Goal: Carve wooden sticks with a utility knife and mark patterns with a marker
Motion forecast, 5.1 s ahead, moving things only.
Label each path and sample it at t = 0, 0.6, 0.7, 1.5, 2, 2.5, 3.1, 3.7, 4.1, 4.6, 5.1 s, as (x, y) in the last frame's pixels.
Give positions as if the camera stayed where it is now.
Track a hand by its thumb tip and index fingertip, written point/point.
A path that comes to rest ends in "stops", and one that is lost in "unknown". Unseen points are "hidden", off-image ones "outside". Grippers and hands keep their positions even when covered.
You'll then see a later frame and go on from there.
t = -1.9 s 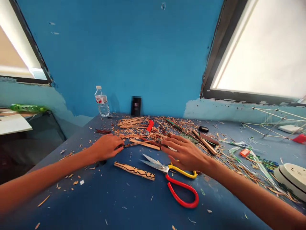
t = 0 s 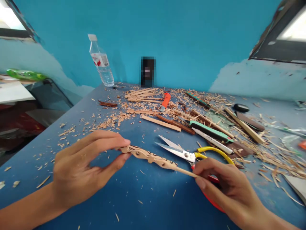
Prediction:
carved wooden stick with black markings and thin tip: (160, 162) (126, 172) (121, 174) (110, 188) (137, 186) (151, 194) (147, 200) (148, 204) (149, 207) (150, 208) (151, 206)
right hand: (196, 177)/(194, 178) (211, 152)/(206, 148) (213, 138)/(213, 140) (207, 141)/(206, 136) unknown

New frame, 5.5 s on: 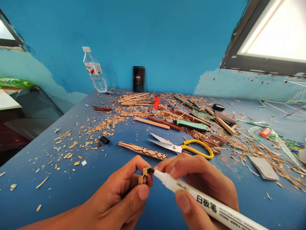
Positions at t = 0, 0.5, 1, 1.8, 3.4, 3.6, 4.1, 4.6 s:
carved wooden stick with black markings and thin tip: (143, 178) (143, 182) (144, 184) (144, 183) (144, 178) (140, 187) (141, 189) (141, 191)
white whiteboard marker: (213, 206) (218, 206) (222, 208) (223, 204) (212, 206) (203, 206) (194, 206) (193, 206)
left hand: (146, 180)/(151, 192) (146, 186)/(152, 197) (145, 188)/(151, 197) (146, 188)/(150, 196) (142, 175)/(149, 186) (137, 168)/(143, 185) (141, 170)/(151, 183) (143, 173)/(152, 185)
right hand: (172, 192)/(170, 181) (175, 192)/(173, 179) (176, 198)/(173, 186) (177, 197)/(176, 182) (175, 194)/(171, 182) (174, 195)/(171, 180) (170, 193)/(168, 184) (169, 195)/(164, 185)

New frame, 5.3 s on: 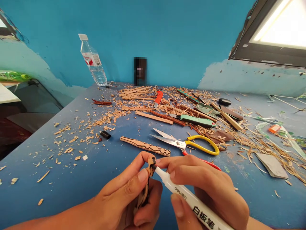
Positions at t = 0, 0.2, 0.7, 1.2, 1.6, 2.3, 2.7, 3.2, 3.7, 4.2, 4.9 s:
carved wooden stick with black markings and thin tip: (144, 190) (143, 191) (144, 191) (143, 191) (143, 192) (152, 175) (152, 174) (146, 181) (145, 184) (142, 188) (147, 179)
white whiteboard marker: (198, 208) (197, 207) (193, 207) (192, 207) (224, 206) (233, 204) (236, 206) (236, 211) (228, 219) (221, 217) (187, 207)
left hand: (148, 166)/(161, 180) (149, 167)/(160, 181) (145, 167)/(157, 188) (149, 167)/(154, 211) (149, 167)/(154, 187) (146, 168)/(144, 176) (147, 168)/(146, 175) (147, 164)/(146, 174) (151, 165)/(148, 177) (148, 168)/(145, 178) (145, 165)/(144, 174)
right hand: (174, 193)/(169, 187) (175, 190)/(169, 184) (173, 191)/(166, 189) (175, 190)/(167, 188) (179, 186)/(173, 180) (182, 193)/(176, 179) (183, 196)/(179, 184) (183, 192)/(178, 182) (183, 195)/(179, 194) (181, 200)/(177, 199) (175, 194)/(170, 198)

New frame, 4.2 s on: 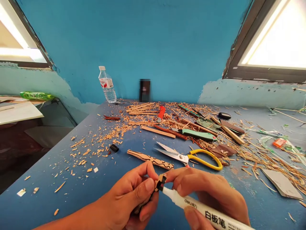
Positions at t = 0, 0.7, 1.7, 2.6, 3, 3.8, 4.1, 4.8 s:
carved wooden stick with black markings and thin tip: (151, 195) (154, 187) (144, 192) (144, 192) (143, 192) (143, 194) (143, 194) (160, 186)
white whiteboard marker: (213, 216) (188, 213) (190, 214) (189, 210) (188, 209) (186, 207) (188, 208) (224, 181)
left hand: (155, 176)/(152, 188) (153, 174)/(152, 184) (150, 171)/(151, 178) (150, 171)/(152, 177) (149, 170)/(152, 178) (152, 168)/(153, 176) (150, 171)/(152, 178) (164, 185)/(168, 179)
right hand: (183, 206)/(178, 200) (179, 203)/(173, 202) (177, 206)/(169, 199) (175, 201)/(170, 194) (175, 202)/(171, 195) (176, 203)/(169, 197) (176, 203)/(170, 194) (192, 169)/(184, 160)

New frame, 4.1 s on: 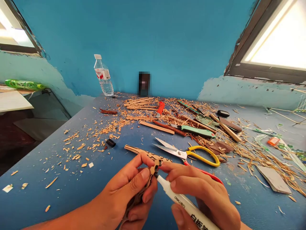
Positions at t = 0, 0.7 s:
carved wooden stick with black markings and thin tip: (142, 192) (159, 182)
white whiteboard marker: (190, 208) (226, 180)
left hand: (149, 168)/(151, 175) (163, 182)/(166, 175)
right hand: (177, 202)/(171, 194) (192, 166)/(185, 157)

